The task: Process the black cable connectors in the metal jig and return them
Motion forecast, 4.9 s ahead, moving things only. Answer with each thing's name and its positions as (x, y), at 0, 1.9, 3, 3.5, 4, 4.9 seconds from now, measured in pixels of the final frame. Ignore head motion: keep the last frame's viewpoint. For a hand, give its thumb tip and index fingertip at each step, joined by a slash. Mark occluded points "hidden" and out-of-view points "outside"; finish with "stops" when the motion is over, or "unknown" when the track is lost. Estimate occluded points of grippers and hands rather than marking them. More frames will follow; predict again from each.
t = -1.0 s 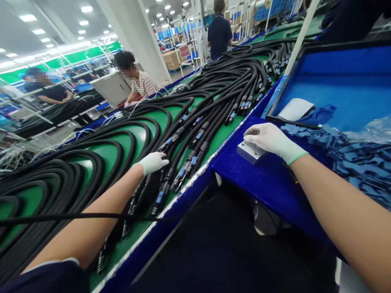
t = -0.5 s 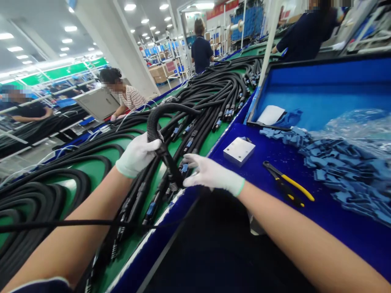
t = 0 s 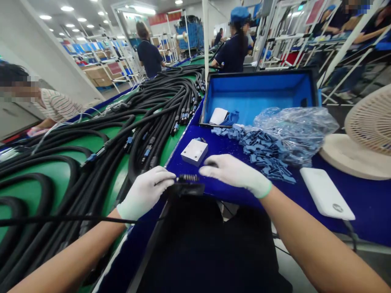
black corrugated cable with connector: (133, 167) (149, 151) (150, 148) (160, 82) (170, 89) (108, 132)
yellow and black cutting pliers: (211, 165) hidden (231, 170) stops
small blue plastic clip: hidden hidden hidden (251, 150) (205, 142) (116, 184)
left hand: (173, 180)/(177, 178) (200, 146)/(198, 138) (176, 157)/(180, 159) (185, 117)/(183, 116) (190, 123)/(188, 123) (123, 159)/(123, 160)
right hand: (202, 176)/(211, 173) (216, 177)/(215, 154) (213, 185)/(212, 172) (251, 155)/(247, 152) (207, 146)/(204, 141) (186, 147)/(188, 148)

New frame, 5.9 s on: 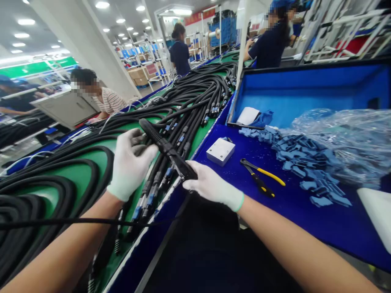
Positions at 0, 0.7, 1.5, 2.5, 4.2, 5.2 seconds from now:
black corrugated cable with connector: (154, 135) (170, 151) (178, 143) (180, 143) (189, 83) (196, 88)
yellow and black cutting pliers: (261, 177) (253, 167) (230, 163) hidden (258, 174) (258, 174)
small blue plastic clip: hidden hidden hidden (337, 199) (318, 189) (211, 136)
right hand: (185, 186)/(177, 172) (260, 177)/(260, 177) (237, 180)/(232, 176) (245, 175)/(243, 151) (313, 194)/(308, 184) (210, 140)/(217, 143)

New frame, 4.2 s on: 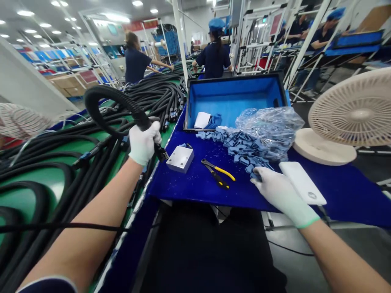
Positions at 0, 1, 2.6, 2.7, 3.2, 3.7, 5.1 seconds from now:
black corrugated cable with connector: (122, 101) (135, 104) hidden hidden hidden hidden hidden
black corrugated cable with connector: hidden hidden (19, 179) (50, 193) (112, 184) (115, 173) (127, 168)
yellow and black cutting pliers: (218, 173) (218, 173) (218, 173) (218, 173) (210, 167) (187, 170) (192, 173)
small blue plastic clip: (256, 174) (163, 150) hidden hidden hidden hidden hidden
left hand: (159, 124)/(156, 123) (168, 134)/(167, 131) unknown
right hand: (255, 179)/(252, 172) (165, 154)/(174, 154) (117, 239)/(112, 218) (142, 234)/(133, 219) (216, 179)/(218, 175) (199, 184)/(180, 178) (196, 181)/(194, 180)

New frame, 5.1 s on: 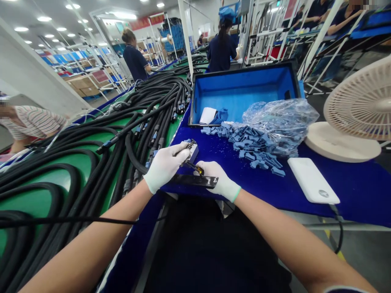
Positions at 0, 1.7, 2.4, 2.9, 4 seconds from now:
black corrugated cable with connector: (134, 161) (122, 137) (156, 101) (151, 99) (99, 198)
yellow and black cutting pliers: (197, 168) (220, 169) (220, 169) hidden hidden
small blue plastic clip: hidden (246, 155) (205, 146) (170, 141) (71, 277)
left hand: (190, 150)/(192, 145) (156, 146)/(156, 147) (176, 127)/(173, 127) (174, 129)/(174, 126) unknown
right hand: (200, 176)/(198, 175) (238, 164)/(238, 163) (207, 150)/(204, 146) (170, 147)/(177, 149) (159, 170)/(155, 163)

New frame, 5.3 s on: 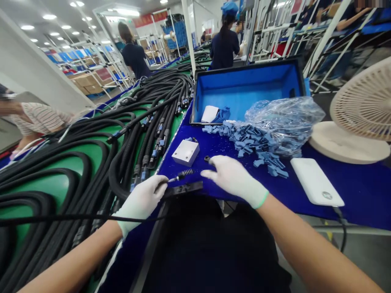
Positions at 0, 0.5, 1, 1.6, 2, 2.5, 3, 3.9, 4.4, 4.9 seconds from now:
black corrugated cable with connector: (116, 186) (117, 169) (118, 167) (121, 166) (122, 166) (123, 170) (125, 169) (135, 157) (131, 96) (158, 93)
yellow and black cutting pliers: (210, 161) (187, 163) (187, 165) (192, 162) (232, 167) stops
small blue plastic clip: hidden hidden hidden hidden hidden hidden hidden hidden (238, 148) (202, 143)
left hand: (167, 183)/(168, 181) (170, 158)/(172, 154) (175, 159)/(178, 156) (187, 150)/(188, 144) (186, 154)/(190, 147) (189, 169)/(197, 161) (186, 169)/(192, 161) (181, 171)/(185, 175) (166, 125)/(164, 123) (176, 125)/(174, 125)
right hand: (203, 178)/(207, 173) (205, 176)/(195, 174) (198, 177)/(189, 177) (199, 170)/(198, 173) (202, 174)/(200, 157) (198, 174)/(197, 151) (198, 176)/(194, 158) (197, 175)/(198, 160) (239, 153)/(238, 152) (200, 147)/(198, 144)

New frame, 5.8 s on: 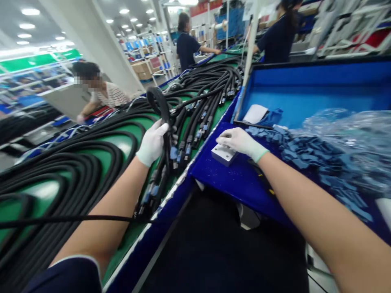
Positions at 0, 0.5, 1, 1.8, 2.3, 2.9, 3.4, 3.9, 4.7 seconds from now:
black corrugated cable with connector: (162, 104) (163, 157) hidden hidden hidden hidden hidden hidden hidden
black corrugated cable with connector: hidden (147, 160) (118, 121) (176, 146) (181, 142) (183, 141) (185, 138) (187, 139) (190, 147)
yellow and black cutting pliers: (261, 176) (261, 176) (261, 176) (253, 169) (241, 163) (245, 163) (241, 166) (242, 162) (295, 185)
small blue plastic clip: (173, 152) (156, 192) hidden hidden hidden hidden hidden hidden hidden
left hand: (168, 126)/(172, 127) (149, 176)/(145, 171) (139, 139)/(137, 137) (218, 156)/(218, 153) (228, 154)/(226, 147) (231, 154)/(229, 147) (236, 147)/(236, 143) (243, 148)/(243, 142) (243, 171)/(252, 168)
right hand: (217, 141)/(219, 144) (216, 146)/(215, 146) (161, 196)/(160, 169) (259, 178)/(255, 178) (251, 183)/(232, 165) (252, 183)/(233, 168) (248, 181)/(243, 179) (243, 173)/(241, 176) (249, 185)/(250, 163)

